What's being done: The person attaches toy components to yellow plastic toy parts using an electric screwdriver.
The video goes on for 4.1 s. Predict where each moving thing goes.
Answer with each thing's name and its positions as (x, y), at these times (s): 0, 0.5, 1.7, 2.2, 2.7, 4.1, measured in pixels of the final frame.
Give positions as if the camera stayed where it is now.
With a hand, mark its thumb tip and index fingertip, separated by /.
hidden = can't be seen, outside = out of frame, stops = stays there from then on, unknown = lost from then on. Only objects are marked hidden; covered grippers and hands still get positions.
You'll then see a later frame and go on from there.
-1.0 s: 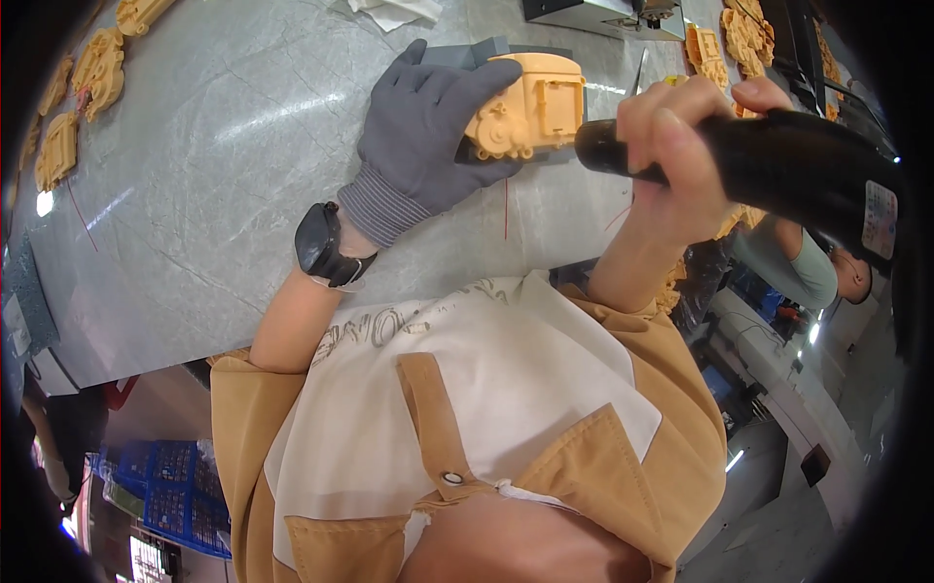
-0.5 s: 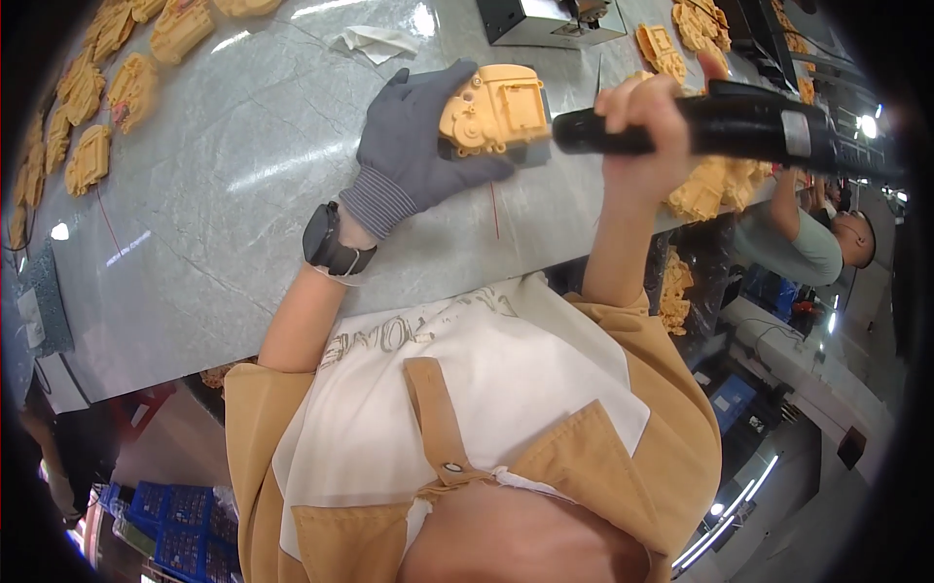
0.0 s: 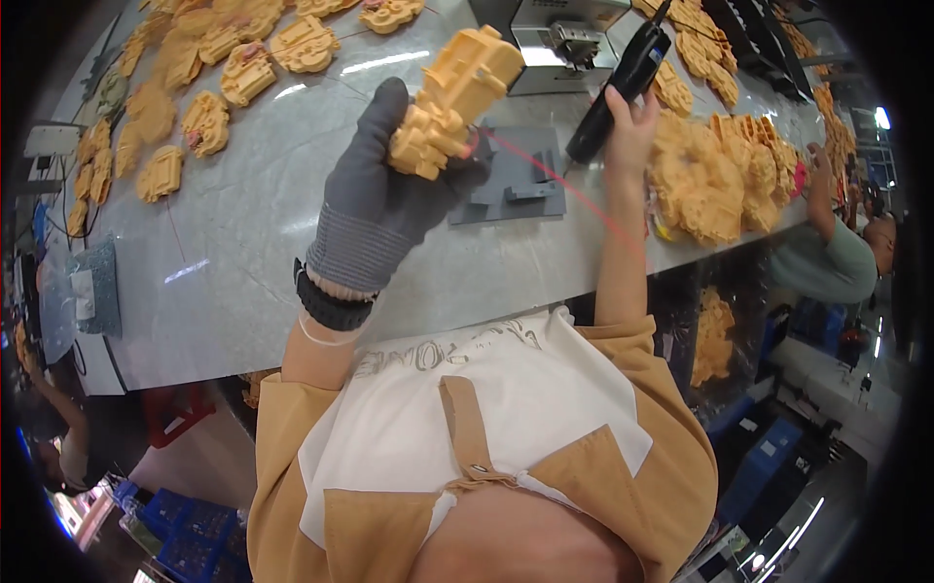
yellow plastic toy part with red wire: (454, 99) (396, 167) (284, 265) (196, 358) (288, 402) hidden
black electric screwdriver: (620, 90) (592, 130) (592, 130) (592, 130) (592, 130) hidden
cream lidded coffee tumbler: hidden hidden hidden hidden (608, 312) (450, 307)
left hand: (381, 87)/(436, 99) (330, 167)/(402, 169) (268, 314)/(313, 227) (190, 390)/(199, 340) (292, 394)/(284, 392) (329, 345)/(292, 357)
right hand: (608, 87)/(631, 76) (649, 232)/(654, 198) (589, 276)/(618, 278) (601, 307)/(626, 300) (621, 327)/(652, 287) (501, 406)/(525, 177)

